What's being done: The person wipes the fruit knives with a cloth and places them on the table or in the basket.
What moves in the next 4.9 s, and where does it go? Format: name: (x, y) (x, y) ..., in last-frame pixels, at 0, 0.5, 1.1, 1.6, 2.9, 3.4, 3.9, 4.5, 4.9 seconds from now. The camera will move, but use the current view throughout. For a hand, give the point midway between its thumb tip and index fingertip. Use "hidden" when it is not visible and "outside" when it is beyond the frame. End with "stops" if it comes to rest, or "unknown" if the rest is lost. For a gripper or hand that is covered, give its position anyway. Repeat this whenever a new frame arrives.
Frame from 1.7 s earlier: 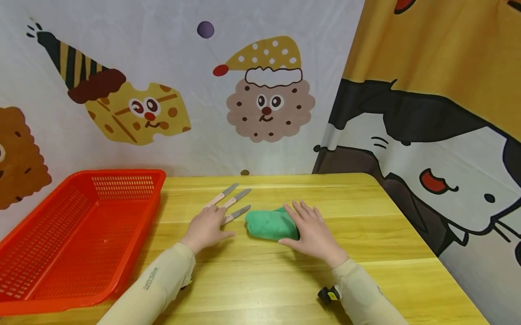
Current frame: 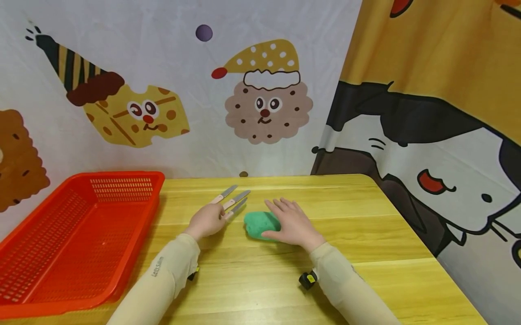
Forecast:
fruit knife with pale handle: (229, 216) (226, 208) (229, 206) (233, 208) (237, 206) (242, 207) (246, 213) stops
green cloth with black edge: (264, 225) (264, 225) (264, 225) (259, 226) (269, 211) (263, 206) (259, 207) (264, 203) (271, 196)
left hand: (227, 219) (227, 211) (232, 208) (236, 209) (239, 207) (245, 208) (250, 213) stops

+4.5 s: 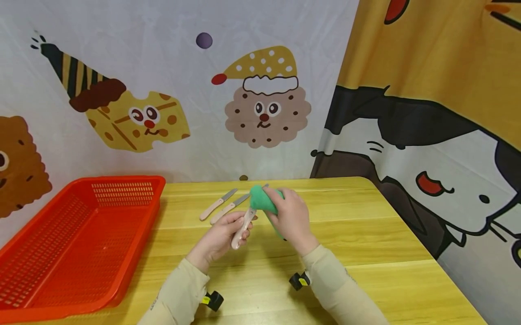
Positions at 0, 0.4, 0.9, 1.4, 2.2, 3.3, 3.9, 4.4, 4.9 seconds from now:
green cloth with black edge: (266, 204) (272, 197) (278, 194) (284, 193) (266, 204) (267, 204) (275, 199) (280, 197) (285, 196)
right hand: (264, 199) (272, 190) (276, 187) (284, 186) (265, 200) (265, 199) (275, 193) (279, 191) (285, 190)

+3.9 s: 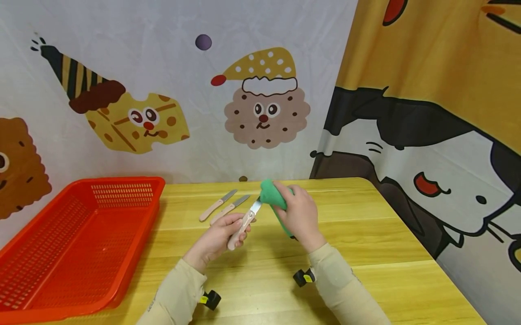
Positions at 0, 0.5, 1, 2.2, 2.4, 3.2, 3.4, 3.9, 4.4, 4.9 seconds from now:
green cloth with black edge: (274, 200) (279, 198) (284, 197) (259, 211) (259, 211) (268, 201) (273, 198) (280, 195) (289, 196) (294, 205)
right hand: (274, 194) (278, 192) (284, 191) (258, 209) (257, 209) (267, 196) (272, 192) (280, 187) (289, 186) (293, 191)

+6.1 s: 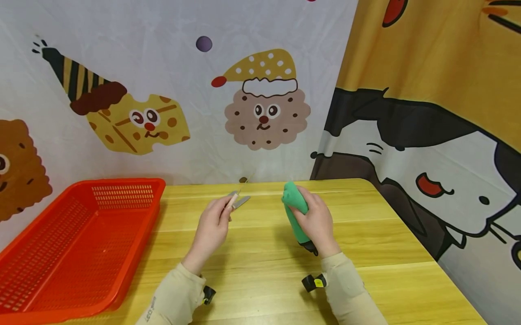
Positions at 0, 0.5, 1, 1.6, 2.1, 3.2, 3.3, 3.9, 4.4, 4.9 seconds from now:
fruit knife with pale handle: (234, 198) (236, 196) (239, 200) (243, 202) stops
green cloth with black edge: (295, 212) (294, 213) (292, 213) (269, 214) (261, 211) (278, 204) (279, 204) (292, 201) (289, 204) (264, 208)
right hand: (294, 197) (294, 198) (290, 199) (267, 205) (259, 205) (277, 195) (279, 194) (293, 189) (289, 190) (262, 200)

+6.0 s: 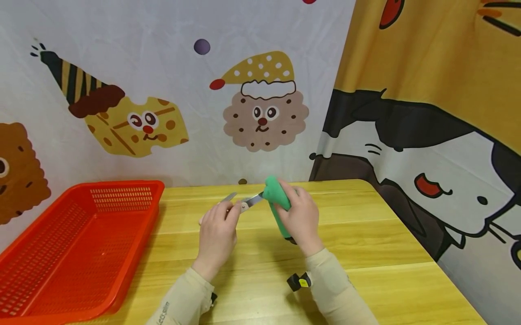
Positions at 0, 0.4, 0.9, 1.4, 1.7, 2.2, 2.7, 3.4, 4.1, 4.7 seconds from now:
fruit knife with pale handle: (244, 206) (244, 207) (242, 206) (242, 206) (245, 205) (248, 208) (248, 210) (242, 212) (216, 210) (183, 200)
green cloth with black edge: (277, 202) (284, 200) (289, 203) (276, 206) (268, 209) (266, 210) (274, 207) (287, 204) (299, 214) (302, 217)
left hand: (240, 208) (239, 209) (236, 209) (237, 207) (239, 207) (241, 210) (243, 212) (237, 215) (209, 216) (180, 209)
right hand: (278, 192) (286, 189) (291, 188) (276, 194) (268, 199) (265, 201) (275, 197) (288, 193) (298, 199) (302, 202)

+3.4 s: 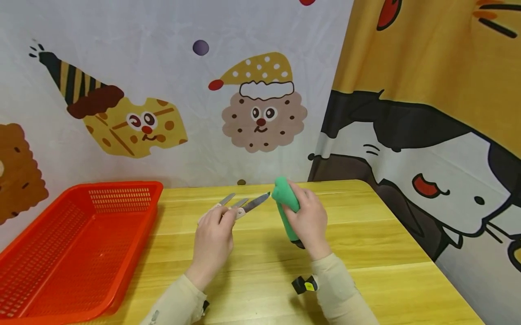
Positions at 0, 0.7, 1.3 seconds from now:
fruit knife with pale handle: (240, 212) (215, 210) (181, 200)
green cloth with black edge: (286, 204) (297, 214) (300, 217)
left hand: (235, 215) (208, 216) (178, 209)
right hand: (286, 193) (297, 199) (300, 202)

